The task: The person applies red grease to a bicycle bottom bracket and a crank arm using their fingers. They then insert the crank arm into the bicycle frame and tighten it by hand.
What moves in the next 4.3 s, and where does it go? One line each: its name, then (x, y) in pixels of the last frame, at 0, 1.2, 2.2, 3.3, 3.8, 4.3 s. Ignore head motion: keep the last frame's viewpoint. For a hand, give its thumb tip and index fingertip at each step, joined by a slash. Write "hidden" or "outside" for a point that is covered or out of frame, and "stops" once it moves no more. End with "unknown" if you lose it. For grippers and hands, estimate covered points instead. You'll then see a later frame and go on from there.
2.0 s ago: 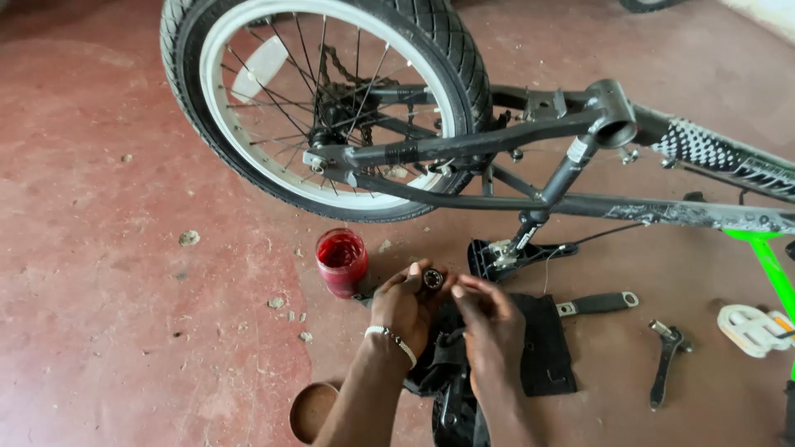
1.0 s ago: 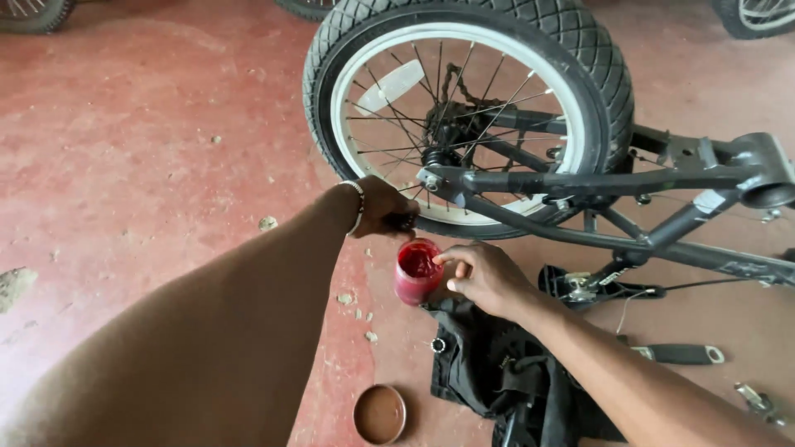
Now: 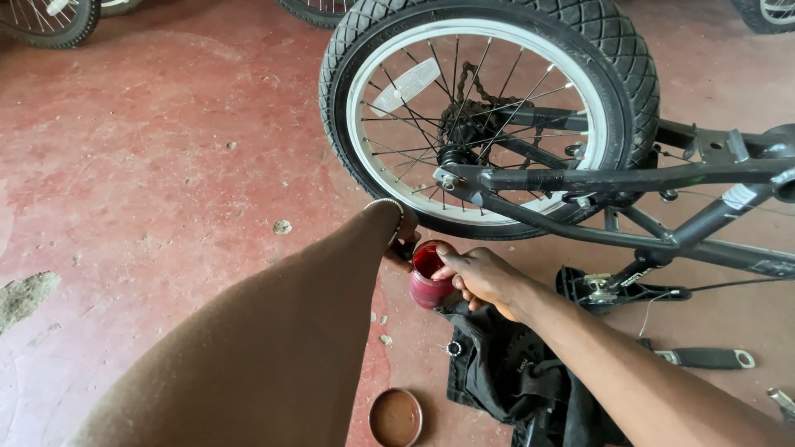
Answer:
black bottom bracket bearing cup: (402, 250) (552, 289) (584, 310) (582, 302) (579, 301) (567, 304)
left hand: (414, 242)/(411, 255) (546, 272)/(567, 287) (567, 271)/(590, 312) (565, 276)/(594, 289) (564, 278)/(598, 284) (551, 283)/(583, 288)
right hand: (442, 250)/(439, 280) (590, 328)/(573, 286) (629, 353)/(604, 311) (610, 346)/(592, 298) (592, 350)/(586, 305) (598, 344)/(583, 309)

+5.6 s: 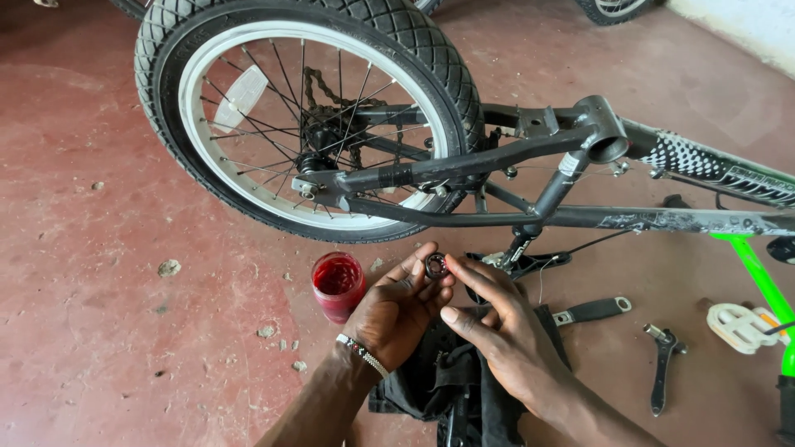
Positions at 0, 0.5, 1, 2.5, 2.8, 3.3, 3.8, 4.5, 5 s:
black bottom bracket bearing cup: (436, 264) (429, 261) (326, 235) (273, 234) (323, 230) (354, 257) (371, 271) stops
left hand: (416, 268)/(434, 248) (417, 272)/(422, 248) (305, 227)/(320, 217) (251, 218)/(275, 219) (305, 219)/(321, 212) (332, 248)/(359, 237) (349, 265)/(374, 250) (352, 278)/(358, 251) (359, 278)/(366, 252)
right hand: (447, 315)/(444, 262) (424, 317)/(427, 266) (391, 300)/(376, 286) (305, 256)/(315, 255) (337, 234)/(331, 219) (373, 284)/(360, 258) (389, 313)/(373, 272) (386, 306)/(372, 276) (368, 323)/(376, 269)

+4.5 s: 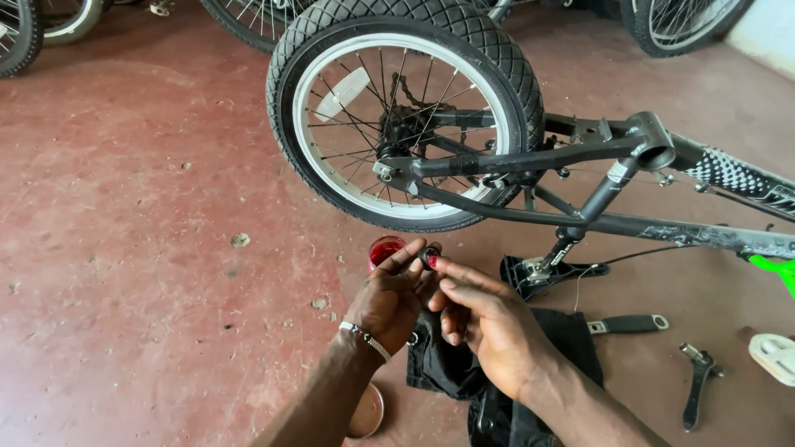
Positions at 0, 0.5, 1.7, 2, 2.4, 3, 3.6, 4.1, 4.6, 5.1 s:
left hand: (414, 265)/(419, 243) (422, 264)/(427, 243) (394, 240)/(421, 266) (402, 244)/(417, 276) (398, 245)/(414, 272) (408, 245)/(424, 271) (409, 250)/(427, 272) (417, 263)/(429, 267) stops
right hand: (449, 286)/(433, 263) (432, 299)/(437, 259) (456, 313)/(428, 266) (450, 309)/(427, 271) (448, 298)/(432, 269) (442, 310)/(431, 270) (469, 284)/(438, 271) (459, 295)/(428, 276) (445, 303)/(444, 268) (450, 311)/(447, 266)

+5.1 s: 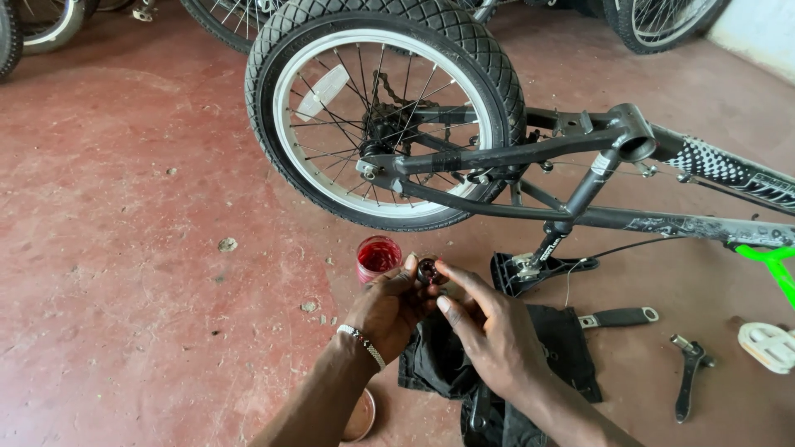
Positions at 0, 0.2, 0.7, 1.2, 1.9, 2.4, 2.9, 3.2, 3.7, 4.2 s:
left hand: (411, 260)/(426, 262) (413, 259)/(425, 267) (411, 260)/(422, 264) (407, 258)/(421, 264) (409, 259)/(428, 257) (415, 266)/(430, 264) (418, 269)/(429, 255) (420, 274)/(420, 256) (419, 277)/(415, 253) (412, 254)/(432, 267)
right hand: (444, 309)/(440, 263) (439, 315)/(430, 271) (439, 313)/(441, 262) (438, 327)/(432, 273) (476, 282)/(454, 278) (443, 321)/(433, 270) (449, 310)/(443, 264) (438, 313)/(435, 267) (455, 296)/(434, 266) (451, 309)/(447, 256)

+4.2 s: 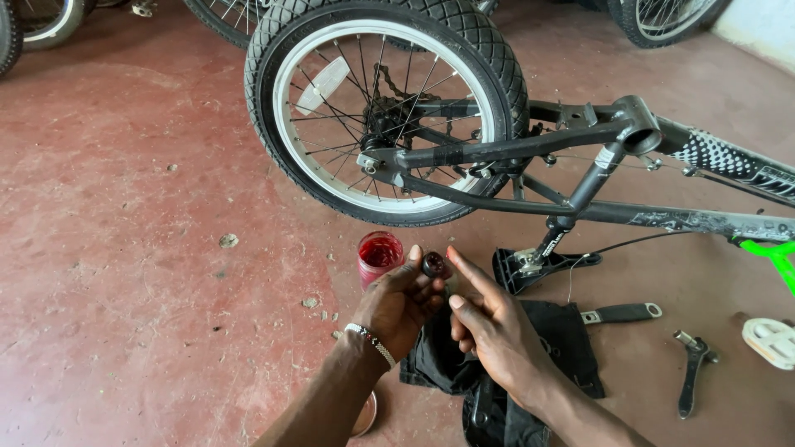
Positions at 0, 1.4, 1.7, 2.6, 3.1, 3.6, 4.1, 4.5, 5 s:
black bottom bracket bearing cup: (432, 264) (429, 271) (422, 281) hidden hidden (383, 352) stops
crumpled black rag: (463, 368) (463, 368) (463, 368) (459, 346) (507, 324) (502, 329) (514, 333) (511, 331) (515, 322)
black bottom bracket spindle: hidden hidden hidden hidden (443, 345) (440, 348) (437, 351) (482, 291) (480, 280)
left hand: (412, 250)/(432, 263) (412, 254)/(427, 269) (407, 274)/(414, 277) (388, 321)/(383, 340) (388, 325)/(368, 326) (449, 370)/(428, 348) (439, 335)/(442, 334) (472, 306)/(490, 298) (467, 290)/(491, 287)
right hand: (451, 304)/(448, 251) (453, 310)/(435, 258) (473, 328)/(437, 291) (458, 322)/(467, 325) (542, 303)/(551, 290) (502, 337)/(508, 318) (515, 346)/(521, 309) (505, 327)/(524, 341) (518, 298)/(529, 284)

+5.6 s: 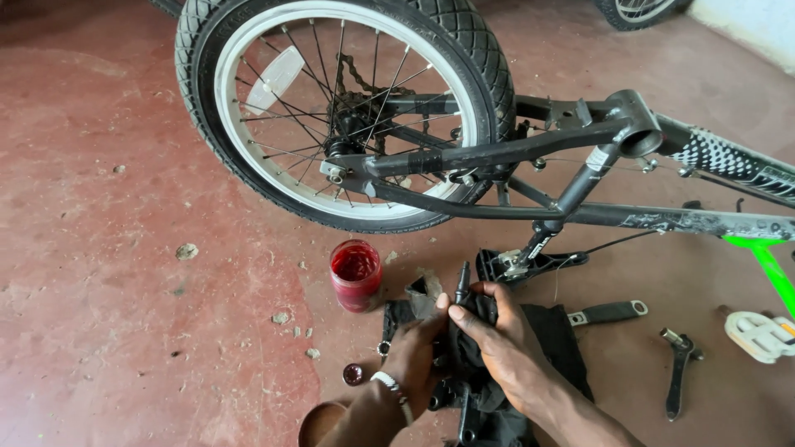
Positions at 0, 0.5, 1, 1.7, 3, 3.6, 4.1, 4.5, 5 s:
crumpled black rag: (479, 358) (493, 385) (502, 394) (516, 369) (489, 312) stops
black bottom bracket spindle: (457, 308) (471, 323) hidden hidden (303, 260) (319, 268) (324, 267) (355, 286) (401, 316)
left hand: (441, 300)/(463, 324) (455, 312)/(451, 324) (452, 296)/(453, 312) (478, 335)/(472, 360) (314, 257)/(320, 266) (334, 271)/(332, 266) (341, 274)/(334, 265) (359, 292)/(371, 290) (389, 319)/(415, 301)
right hand: (455, 315)/(459, 297) (468, 297)/(478, 298) (471, 302)/(478, 327) (486, 293)/(504, 290) (354, 303)/(360, 262) (329, 290)/(332, 273) (335, 281)/(335, 269) (391, 282)/(380, 262) (470, 306)/(449, 292)

